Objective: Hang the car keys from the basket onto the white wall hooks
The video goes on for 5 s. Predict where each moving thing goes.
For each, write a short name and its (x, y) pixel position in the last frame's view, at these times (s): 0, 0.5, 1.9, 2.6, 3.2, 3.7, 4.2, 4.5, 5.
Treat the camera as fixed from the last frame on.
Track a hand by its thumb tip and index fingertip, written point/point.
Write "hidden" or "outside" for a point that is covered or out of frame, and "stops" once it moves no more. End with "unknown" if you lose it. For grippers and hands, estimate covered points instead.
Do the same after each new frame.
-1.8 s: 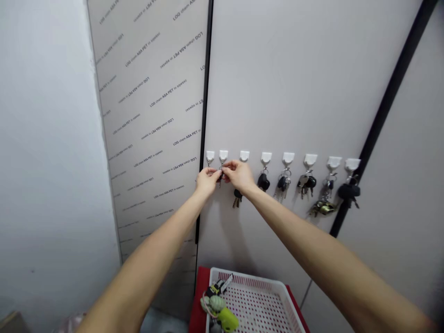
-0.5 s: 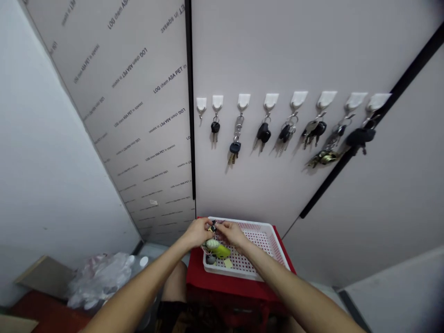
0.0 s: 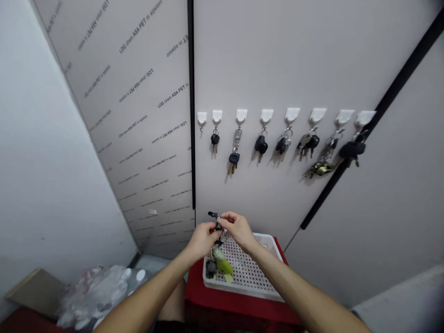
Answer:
keychain with black strap and green charms: (217, 252) (216, 182) (202, 168) (207, 159) (205, 172) (195, 137) (179, 139) (178, 142) (187, 136)
small black key bunch: (215, 140) (215, 140) (215, 140) (215, 140) (215, 140) (215, 140) (215, 140) (215, 140) (218, 119)
black key with silver clip: (234, 155) (234, 155) (234, 155) (234, 155) (238, 148) (239, 112) (218, 136) (224, 125) (226, 109)
left hand: (221, 232)/(220, 238) (220, 161)/(222, 167) (202, 153)/(198, 145) (269, 147)/(239, 109) (209, 159)/(206, 158) (197, 104)/(199, 110) (186, 100)/(189, 111) (190, 107)/(193, 116) (203, 104)/(202, 114)
right hand: (218, 220)/(220, 218) (212, 149)/(211, 151) (235, 168)/(231, 164) (288, 148)/(311, 107) (236, 152)/(238, 145) (242, 107)/(234, 105) (219, 127)/(216, 130) (220, 119)/(222, 120) (219, 108)/(222, 108)

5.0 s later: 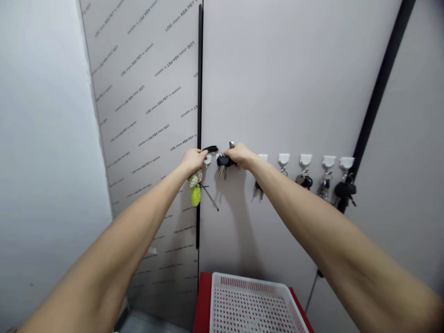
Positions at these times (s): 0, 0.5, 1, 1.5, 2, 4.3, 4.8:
keychain with black strap and green charms: (196, 180) (218, 189) (209, 178) (236, 285) (232, 289) hidden (265, 324)
small black key bunch: (221, 163) (222, 172) (224, 182) (257, 247) (252, 310) hidden hidden
black key with silver clip: (229, 159) (227, 161) (231, 175) (266, 251) (260, 310) hidden hidden
black and silver keys on large ring: (283, 172) (283, 172) (283, 172) (283, 172) (283, 172) (286, 182) (282, 198)
left hand: (210, 153)/(209, 161) (223, 165)/(220, 170) (218, 150)/(216, 154) (243, 238)/(238, 242) (232, 267)/(231, 270) unknown
right hand: (223, 156)/(225, 157) (223, 155)/(223, 156) (223, 173)/(220, 167) (254, 235)/(254, 242) (256, 274)/(253, 270) (285, 184)/(294, 171) (288, 203)/(276, 200)

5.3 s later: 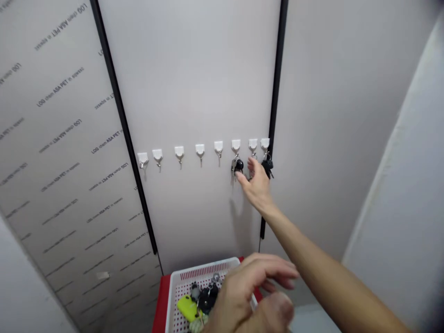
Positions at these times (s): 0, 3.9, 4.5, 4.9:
right hand: (238, 178)/(244, 163) (240, 301)/(239, 301) (223, 195)/(221, 222) (217, 200)/(215, 226)

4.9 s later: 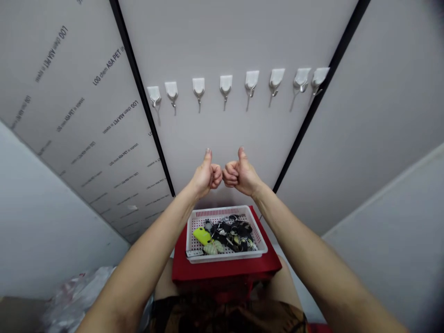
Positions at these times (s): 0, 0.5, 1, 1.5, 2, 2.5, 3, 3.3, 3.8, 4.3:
keychain with black strap and green charms: (210, 243) (210, 243) (213, 244) (214, 243) (204, 231) (204, 230) (179, 181) (163, 161) (166, 166) (168, 163)
left hand: (207, 149)/(215, 175) (208, 157)/(215, 182) (216, 239)/(212, 238) (216, 236)/(218, 232) (203, 215)/(204, 215) (205, 207)/(209, 209) (169, 150)/(178, 151) (148, 126)/(156, 131) (162, 140)/(165, 145) (162, 156)/(158, 150)
right hand: (243, 147)/(238, 173) (236, 155)/(233, 180) (221, 233)/(220, 231) (222, 233)/(218, 232) (224, 223)/(221, 226) (207, 197)/(206, 194) (158, 121)/(166, 124) (141, 99)/(148, 104) (153, 120)/(159, 123) (216, 217)/(211, 214)

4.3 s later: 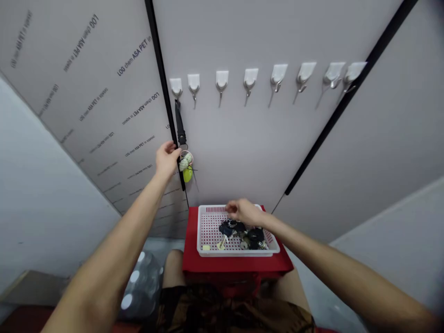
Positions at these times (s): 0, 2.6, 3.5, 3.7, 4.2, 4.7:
black key with silver clip: hidden (204, 151) (199, 127) stops
left hand: (180, 150)/(177, 143) (204, 139)/(208, 145) (206, 138)/(202, 129) (213, 185)/(208, 173) (225, 231)/(228, 225) (232, 231)/(235, 224)

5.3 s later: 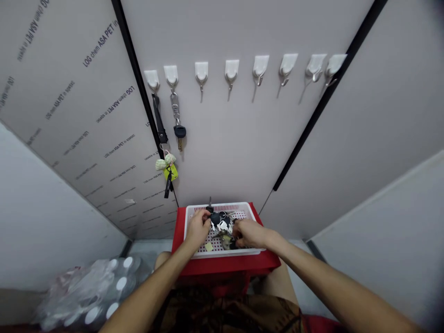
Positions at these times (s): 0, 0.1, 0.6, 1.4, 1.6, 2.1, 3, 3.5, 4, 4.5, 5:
black keys on a ring: hidden hidden hidden (209, 173) (208, 134) (204, 106) (202, 110) stops
black and silver keys on large ring: hidden hidden hidden hidden hidden hidden hidden (224, 216) (219, 218) (217, 205) (220, 184)
left hand: (208, 220)/(212, 216) (211, 221)/(217, 214) (202, 227)/(211, 219) (208, 165)/(209, 163) (205, 123)/(199, 123) (197, 93)/(198, 98) (205, 227)/(208, 223) (204, 235)/(207, 230) (210, 227)/(213, 223) (222, 205)/(226, 198) (225, 174)/(222, 173)
right hand: (241, 241)/(237, 240) (241, 239)/(236, 240) (222, 228)/(218, 222) (212, 162)/(211, 167) (209, 118)/(209, 123) (204, 88)/(201, 94) (221, 227)/(217, 224) (229, 219)/(226, 217) (224, 219)/(220, 216) (223, 200)/(221, 202) (228, 167)/(227, 171)

